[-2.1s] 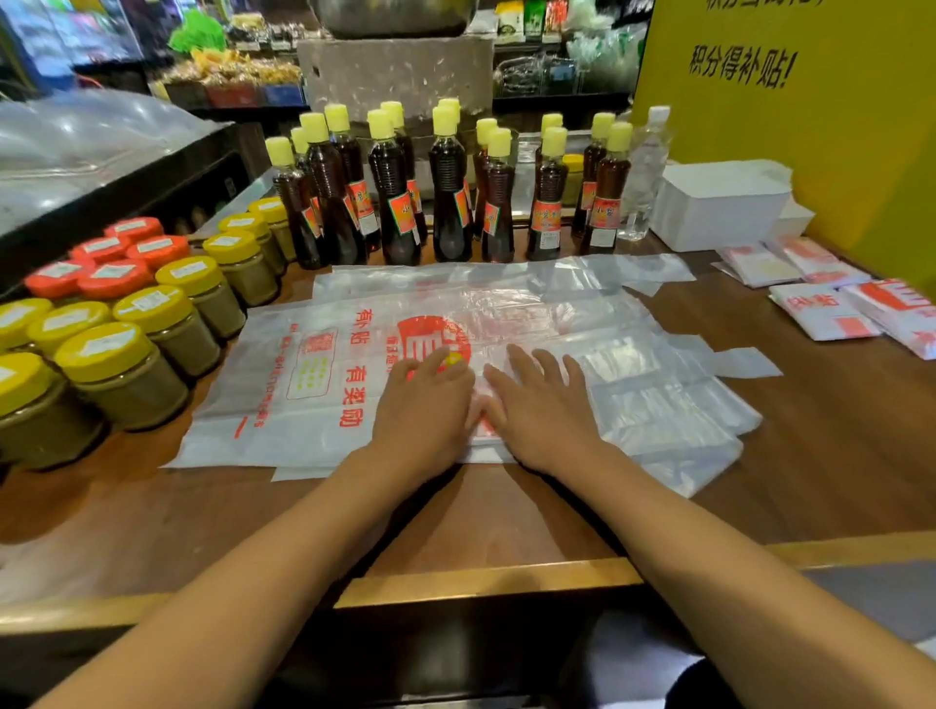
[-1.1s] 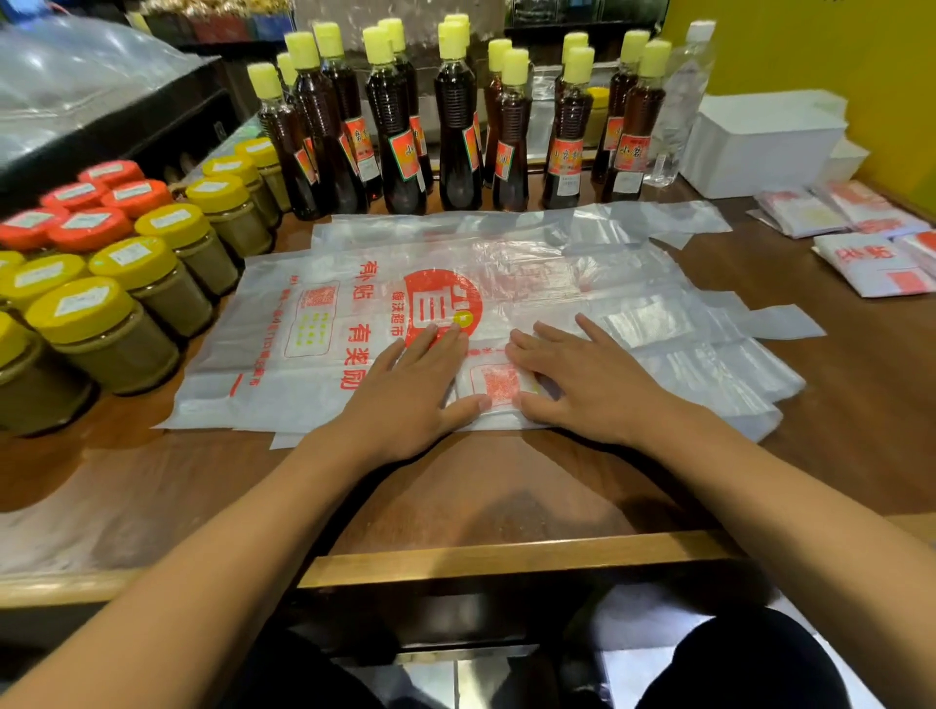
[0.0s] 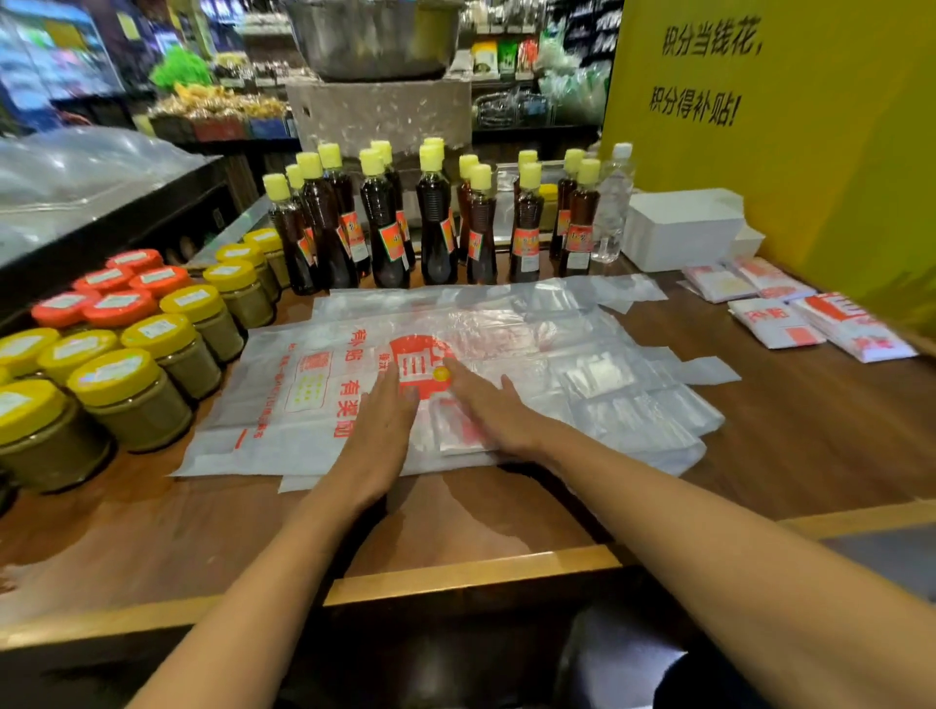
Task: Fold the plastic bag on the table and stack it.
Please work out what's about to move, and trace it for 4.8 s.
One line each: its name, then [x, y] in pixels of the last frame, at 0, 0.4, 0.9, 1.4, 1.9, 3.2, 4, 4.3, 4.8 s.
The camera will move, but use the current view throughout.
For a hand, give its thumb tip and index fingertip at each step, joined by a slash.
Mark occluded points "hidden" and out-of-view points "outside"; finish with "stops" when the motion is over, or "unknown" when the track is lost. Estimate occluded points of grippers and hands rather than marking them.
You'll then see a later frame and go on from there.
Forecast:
small folded white and red plastic bag: [458, 424] [465, 438] [480, 451] [699, 447] [846, 378] [770, 347] stops
large translucent plastic bag with red logo: [436, 377] [436, 377] [436, 377] [436, 377] [436, 377] [469, 393] [460, 384] [462, 375] [457, 381]
left hand: [422, 382]/[421, 352] [461, 438]/[447, 390] [466, 425]/[461, 384] [633, 395]/[614, 364] [646, 394]/[640, 387] [470, 411]/[457, 361] [490, 433]/[493, 393] [458, 393]/[460, 401] [418, 374]/[419, 386]
right hand: [445, 387]/[441, 361] [468, 431]/[460, 388] [483, 438]/[468, 398] [664, 435]/[654, 415] [831, 386]/[824, 374] [492, 402]/[500, 349] [500, 378]/[509, 375] [484, 369]/[491, 359] [550, 366]/[544, 376]

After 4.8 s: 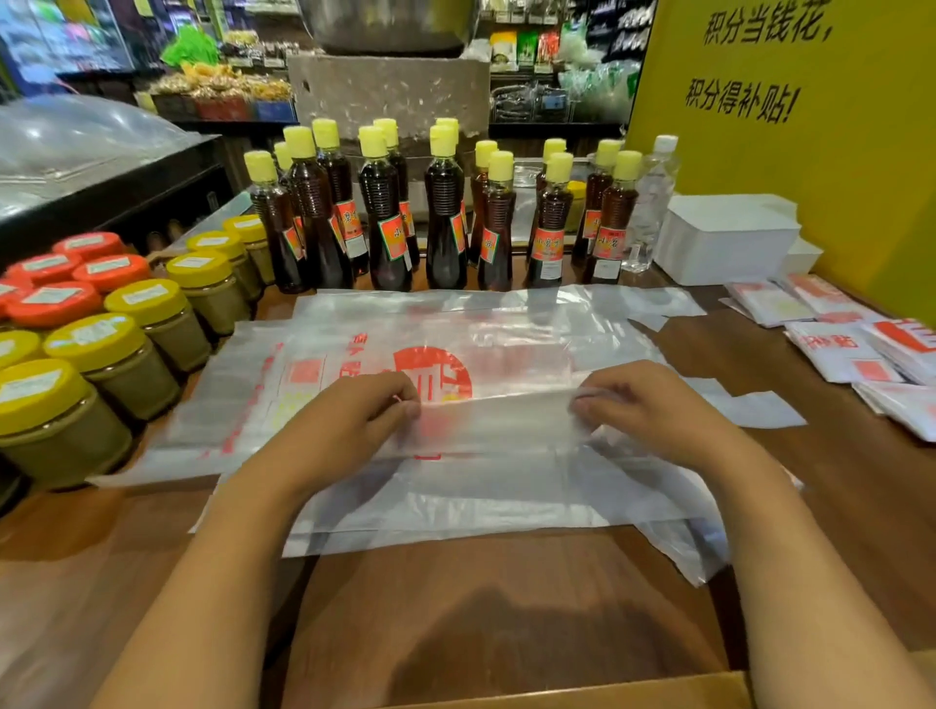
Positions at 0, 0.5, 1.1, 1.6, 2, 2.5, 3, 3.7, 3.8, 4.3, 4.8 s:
large translucent plastic bag with red logo: [461, 406] [460, 432] [468, 432] [469, 429] [473, 425] [473, 435] [463, 443] [462, 443] [463, 443] [447, 437] [443, 438]
left hand: [414, 405]/[414, 423] [433, 394]/[416, 408] [437, 441]/[418, 434] [446, 424]/[427, 415] [457, 420]/[469, 408] [443, 425]/[428, 417] [435, 437]/[423, 398] [425, 434]/[420, 424] [424, 432]/[419, 422] [412, 441]/[416, 393] [435, 490]/[434, 432]
right hand: [579, 403]/[571, 415] [613, 410]/[610, 416] [570, 382]/[582, 384] [512, 436]/[510, 405] [491, 425]/[488, 374] [534, 413]/[551, 417] [519, 403]/[524, 415] [521, 437]/[532, 435] [522, 437]/[531, 433] [456, 487]/[450, 456] [454, 484]/[442, 435]

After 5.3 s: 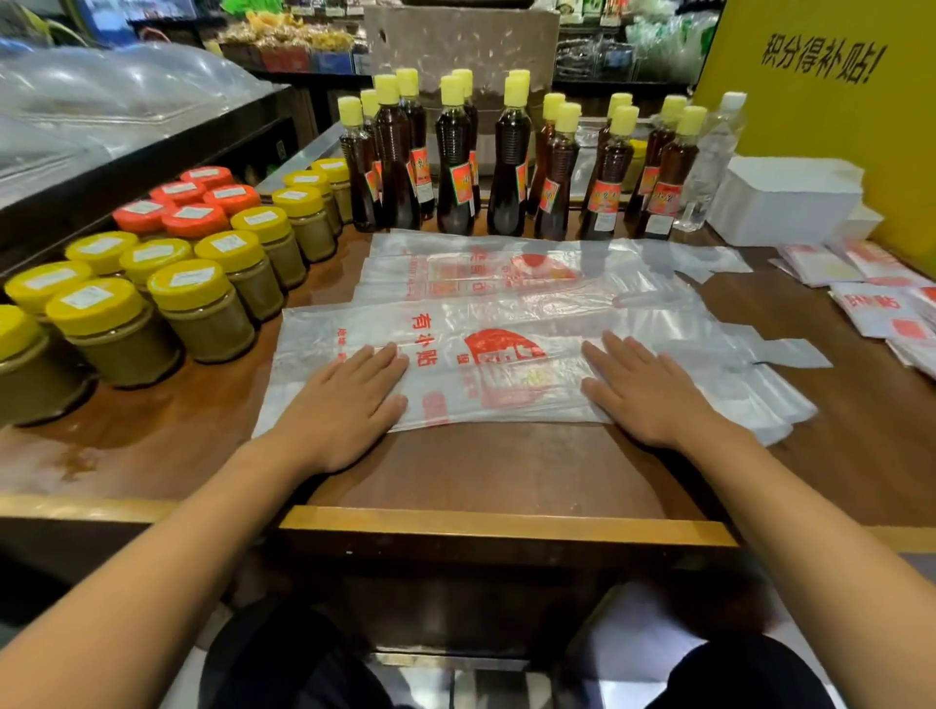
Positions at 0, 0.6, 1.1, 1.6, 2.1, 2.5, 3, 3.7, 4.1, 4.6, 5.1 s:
large translucent plastic bag with red logo: [500, 365] [511, 365] [513, 367] [509, 363] [494, 380] [481, 380] [490, 383] [505, 379] [482, 381] [492, 384] [504, 376]
left hand: [402, 390]/[403, 349] [338, 405]/[346, 362] [444, 383]/[449, 350] [460, 394]/[462, 370] [461, 393]/[473, 377] [449, 374]/[457, 357] [467, 366]/[466, 354] [428, 366]/[406, 328] [399, 365]/[379, 329] [321, 380]/[298, 343] [387, 369]/[388, 362]
right hand: [590, 377]/[588, 340] [435, 403]/[435, 360] [463, 382]/[460, 349] [481, 322]/[485, 299] [497, 339]/[483, 329] [491, 361]/[476, 342] [490, 367]/[480, 353] [544, 353]/[559, 317] [477, 355]/[484, 313] [390, 380]/[403, 337] [422, 366]/[418, 359]

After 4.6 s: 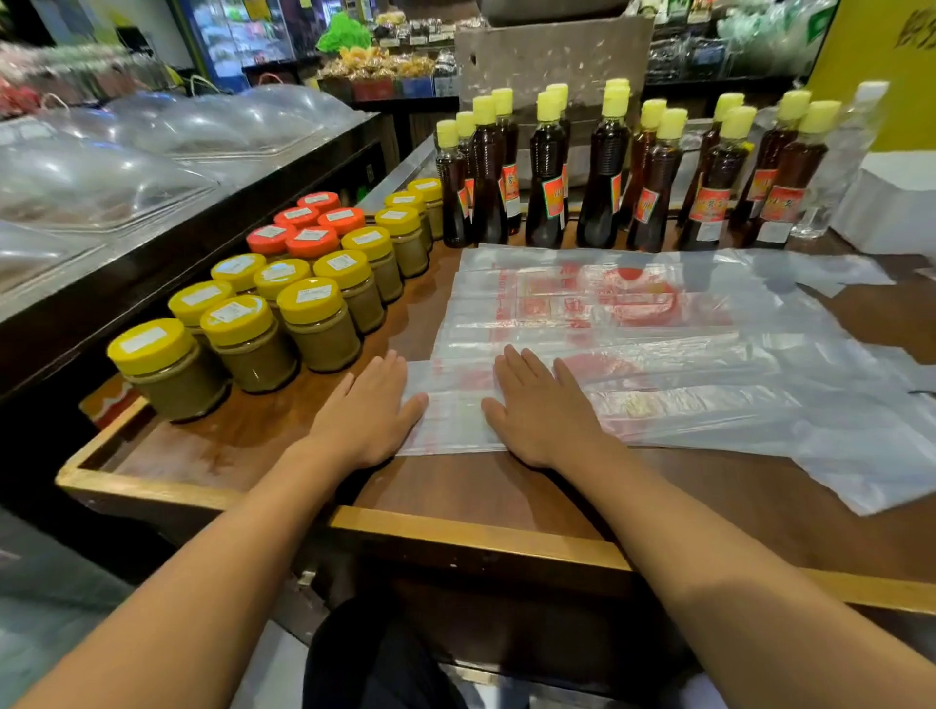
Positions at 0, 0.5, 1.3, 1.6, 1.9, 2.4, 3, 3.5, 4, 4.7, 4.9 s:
large translucent plastic bag with red logo: [592, 402] [606, 395] [604, 408] [597, 410] [597, 407] [612, 408] [593, 371] [595, 372] [588, 367] stops
left hand: [423, 391]/[400, 355] [486, 383]/[485, 376] [521, 413]/[532, 396] [567, 431]/[556, 413] [553, 441]/[561, 419] [544, 409]/[519, 425] [528, 349]/[499, 360] [510, 340]/[494, 363] [501, 335]/[489, 351] [501, 328]/[492, 342] [498, 333]/[491, 337]
right hand: [489, 394]/[500, 351] [522, 381]/[515, 374] [598, 458]/[604, 438] [605, 449]/[622, 447] [623, 460]/[620, 442] [681, 407]/[680, 407] [647, 361]/[673, 364] [652, 336]/[677, 352] [646, 329]/[667, 343] [663, 327]/[671, 332] [664, 331]/[671, 333]

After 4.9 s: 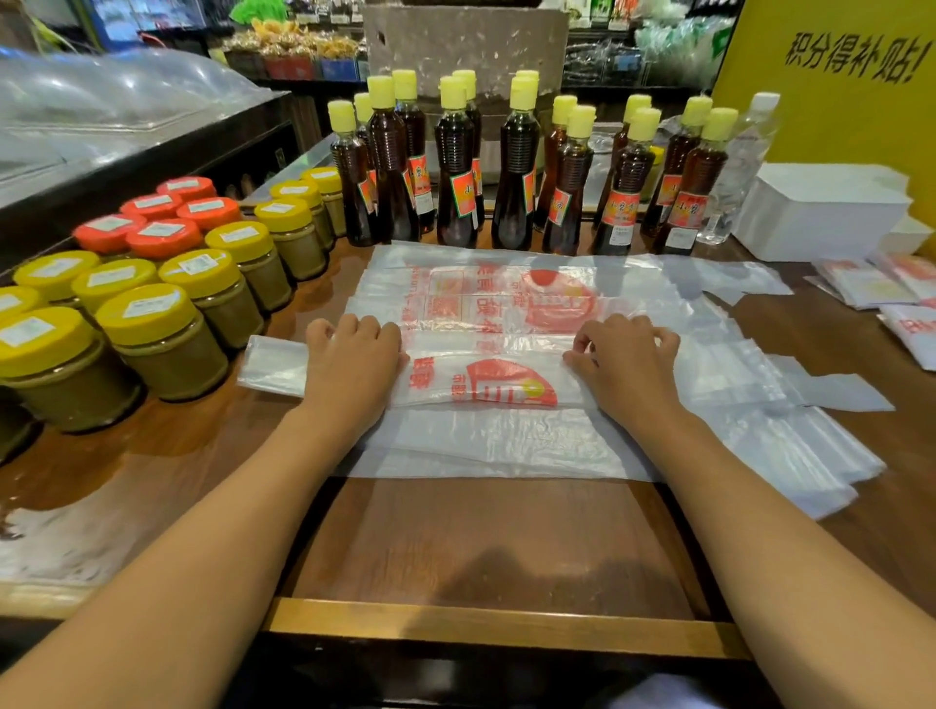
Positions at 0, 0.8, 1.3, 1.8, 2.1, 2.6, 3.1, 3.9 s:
left hand: [396, 348]/[388, 352] [452, 377]/[463, 339] [382, 370]/[376, 342] [457, 351]/[457, 299] [486, 372]/[483, 336] [489, 375]/[476, 338] [476, 371]/[457, 330] [487, 378]/[469, 334]
right hand: [572, 344]/[580, 345] [446, 372]/[444, 344] [502, 378]/[510, 341] [506, 376]/[512, 340] [519, 380]/[523, 345] [650, 374]/[661, 328] [632, 377]/[651, 338] [684, 347]/[669, 322]

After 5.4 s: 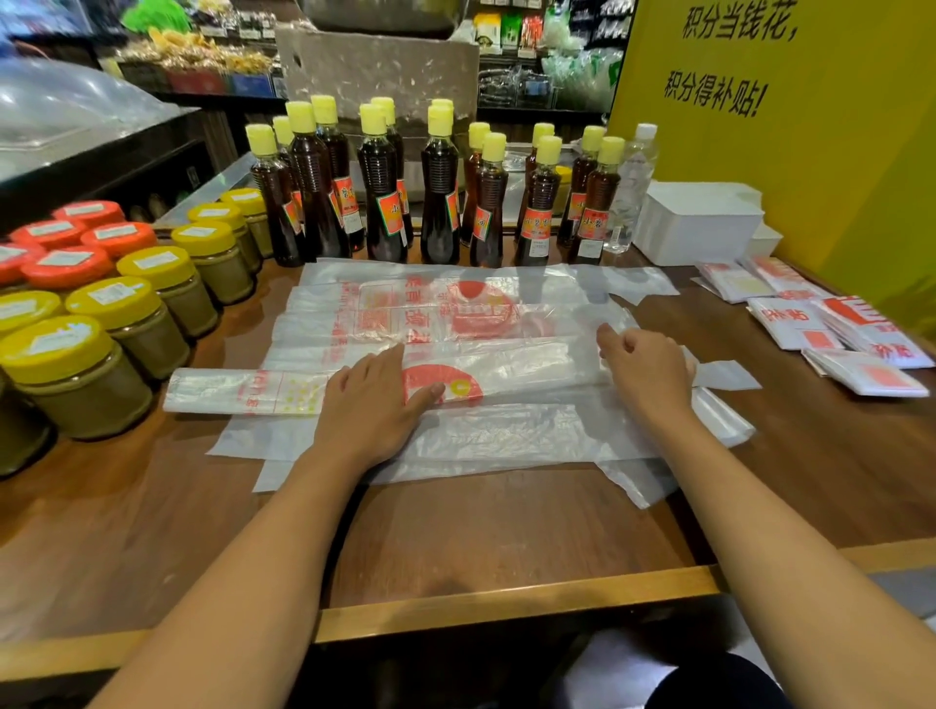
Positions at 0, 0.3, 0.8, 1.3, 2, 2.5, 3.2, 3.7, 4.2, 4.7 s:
large translucent plastic bag with red logo: [439, 380] [441, 379] [445, 381] [448, 380] [443, 382] [438, 382] [420, 415] [405, 427] [394, 426] [384, 440]
left hand: [436, 381]/[399, 337] [429, 381]/[400, 350] [426, 383]/[406, 357] [495, 392]/[492, 358] [499, 383]/[498, 354] [502, 393]/[491, 363] [514, 391]/[511, 342] [533, 430]/[509, 381] [499, 388]/[488, 356] [497, 366]/[495, 350]
right hand: [603, 320]/[619, 374] [566, 350]/[550, 363] [535, 390]/[518, 363] [528, 397]/[518, 357] [513, 390]/[499, 349] [563, 362]/[573, 374] [566, 351]/[566, 338] [532, 353]/[538, 336] [545, 362]/[539, 350] [530, 377]/[533, 323]

